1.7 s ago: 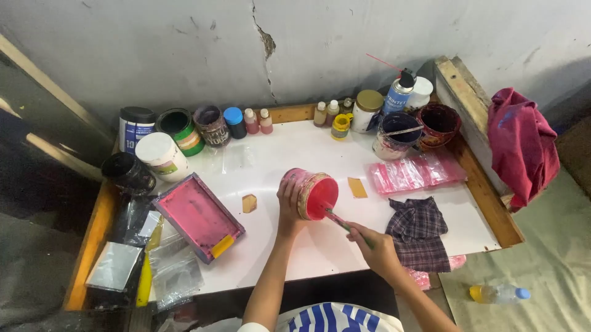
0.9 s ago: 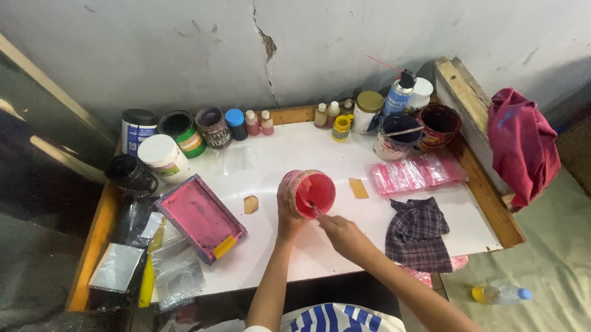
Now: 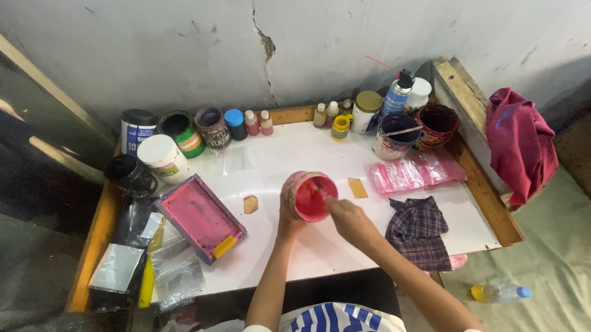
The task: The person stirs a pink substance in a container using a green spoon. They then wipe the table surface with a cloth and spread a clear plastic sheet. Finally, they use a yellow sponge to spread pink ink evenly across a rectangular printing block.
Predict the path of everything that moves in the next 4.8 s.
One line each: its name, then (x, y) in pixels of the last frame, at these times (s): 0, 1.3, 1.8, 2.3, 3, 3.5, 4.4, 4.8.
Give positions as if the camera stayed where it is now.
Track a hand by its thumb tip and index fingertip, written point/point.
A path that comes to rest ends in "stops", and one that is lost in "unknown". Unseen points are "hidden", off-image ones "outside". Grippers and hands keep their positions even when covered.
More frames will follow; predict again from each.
green-handled spoon: (322, 193) (332, 197) (322, 209) (323, 203) (342, 215) (342, 217) (351, 214) (353, 218)
left hand: (331, 199)/(303, 177) (325, 206)/(309, 184) (320, 194)/(303, 181) (322, 198)/(301, 181) (325, 200)/(304, 181) stops
right hand: (332, 210)/(326, 206) (342, 215)/(333, 209) (329, 228)/(319, 221) (331, 221)/(321, 214) (349, 223)/(343, 216) (347, 226)/(341, 216) (358, 224)/(352, 214) (361, 226)/(359, 216)

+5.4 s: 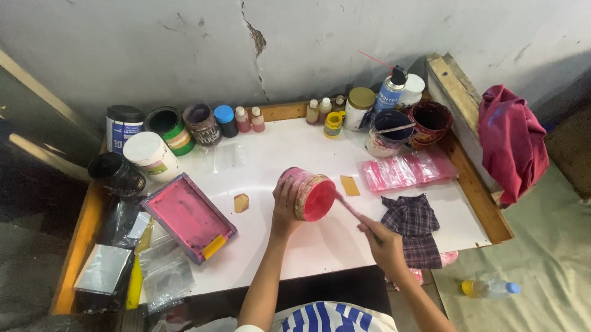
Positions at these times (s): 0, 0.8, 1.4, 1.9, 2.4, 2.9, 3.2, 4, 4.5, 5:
pink ink tub: (307, 194) (307, 193) (309, 200) (318, 224) (310, 214) (316, 220) (306, 205) (303, 205) (308, 206) (305, 194)
green-handled spoon: (356, 214) (354, 216) (326, 178) (312, 187) (324, 179) (308, 193) (324, 179) (307, 195) (309, 204) (331, 189)
left hand: (315, 200)/(297, 184) (312, 199)/(297, 183) (322, 224)/(294, 184) (329, 254)/(314, 200) (326, 244)/(306, 199) (324, 249)/(314, 200) (318, 231)/(290, 188) (313, 235)/(289, 187) (321, 234)/(292, 188) (328, 216)/(292, 181)
right hand: (362, 231)/(361, 216) (361, 228)/(356, 217) (325, 180)/(325, 180) (307, 189)/(305, 188) (321, 173)/(322, 171) (308, 197)/(302, 196) (323, 179)/(321, 179) (317, 202)/(306, 197) (321, 214)/(308, 207) (335, 191)/(333, 180)

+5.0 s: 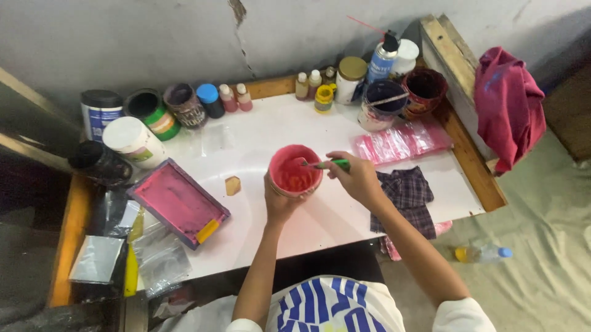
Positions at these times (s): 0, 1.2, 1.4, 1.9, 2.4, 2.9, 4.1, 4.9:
pink ink tub: (295, 172) (266, 97) stops
green-handled spoon: (323, 165) (283, 92) stops
dark plaid cloth: (404, 198) (365, 195) (339, 183) (318, 206) (306, 188) (303, 162) (411, 199) (416, 206)
left hand: (320, 192)/(281, 159) (276, 145)/(272, 144) (307, 178)/(301, 170) (293, 197)/(288, 198) (267, 193)/(266, 190) (264, 194)/(272, 205) (272, 192)/(277, 210) (274, 191)/(273, 195)
right hand: (326, 166)/(325, 156) (337, 211)/(330, 200) (309, 192)/(304, 182) (299, 207)/(299, 201) (283, 183)/(283, 164) (283, 152)/(295, 135) (406, 174)/(422, 170) (396, 187)/(402, 177)

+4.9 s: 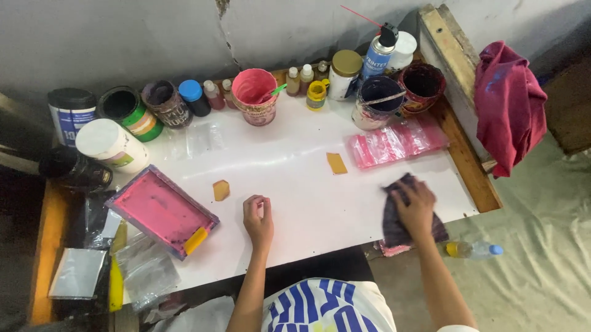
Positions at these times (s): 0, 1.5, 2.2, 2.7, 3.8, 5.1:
dark plaid cloth: (412, 214) (422, 206) stops
clear plastic sheet: (196, 140) (193, 149) (266, 180) (278, 179) (290, 181) (281, 181)
left hand: (266, 199)/(265, 202) (212, 141)/(209, 136) (287, 178)/(279, 182) (281, 185)/(280, 183) (254, 182)/(245, 176) (256, 186)/(241, 175)
right hand: (392, 191)/(398, 181) (279, 182)/(284, 167) (278, 207)/(283, 179) (307, 174)/(303, 171) (339, 164)/(336, 161) (289, 191)/(292, 174)

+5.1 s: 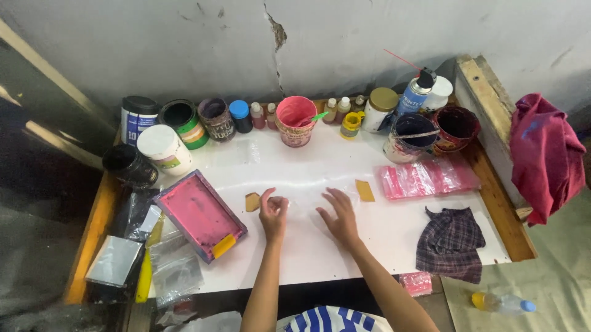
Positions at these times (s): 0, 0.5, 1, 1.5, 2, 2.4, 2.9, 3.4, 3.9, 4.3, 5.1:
clear plastic sheet: (312, 198) (322, 204) (302, 202) (311, 190) (311, 185) (308, 180) (313, 177) (298, 175) stops
left hand: (286, 201)/(273, 189) (294, 207)/(285, 191) (307, 210)/(289, 187) (272, 193)/(259, 187) (290, 199)/(287, 194) (293, 199)/(284, 186) (292, 201)/(277, 191) (293, 200)/(276, 190) (293, 200)/(271, 191) stops
right hand: (317, 210)/(322, 193) (297, 212)/(288, 194) (306, 167)/(307, 163) (355, 177)/(360, 177) (345, 197)/(347, 187) (344, 198)/(349, 180) (349, 193)/(357, 179) (349, 195)/(360, 181) (344, 193)/(351, 180) (346, 193)/(359, 179) (345, 195)/(354, 183)

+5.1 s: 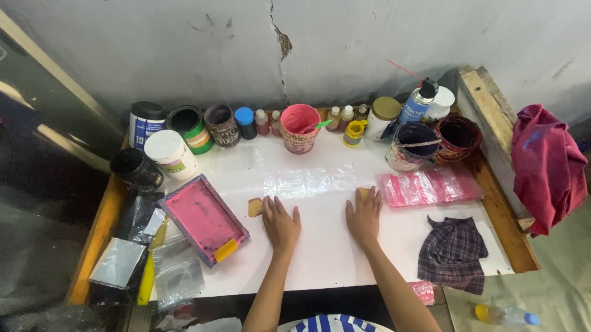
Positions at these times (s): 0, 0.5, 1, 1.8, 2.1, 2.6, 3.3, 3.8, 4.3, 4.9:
pink rectangular printing screen frame: (203, 219) (203, 219) (203, 219) (262, 201) (331, 184) (343, 180) stops
yellow sponge squeegee: (226, 250) (226, 250) (226, 250) (226, 250) (226, 250) (226, 250) (347, 206) (345, 201) (350, 175) (340, 163)
left hand: (295, 207)/(276, 199) (295, 207)/(277, 195) (239, 262)/(213, 263) (255, 248)/(251, 231) (319, 218)/(313, 201) (330, 209)/(315, 190) (355, 218)/(326, 180) (354, 213)/(326, 182) stops
right hand: (349, 202)/(358, 191) (350, 202)/(361, 191) (305, 225)/(302, 214) (303, 222)/(298, 214) (361, 210)/(357, 204) (371, 202)/(369, 198) (346, 214)/(344, 201) (347, 203)/(342, 198) (351, 180)/(350, 177) (343, 167)/(342, 166)

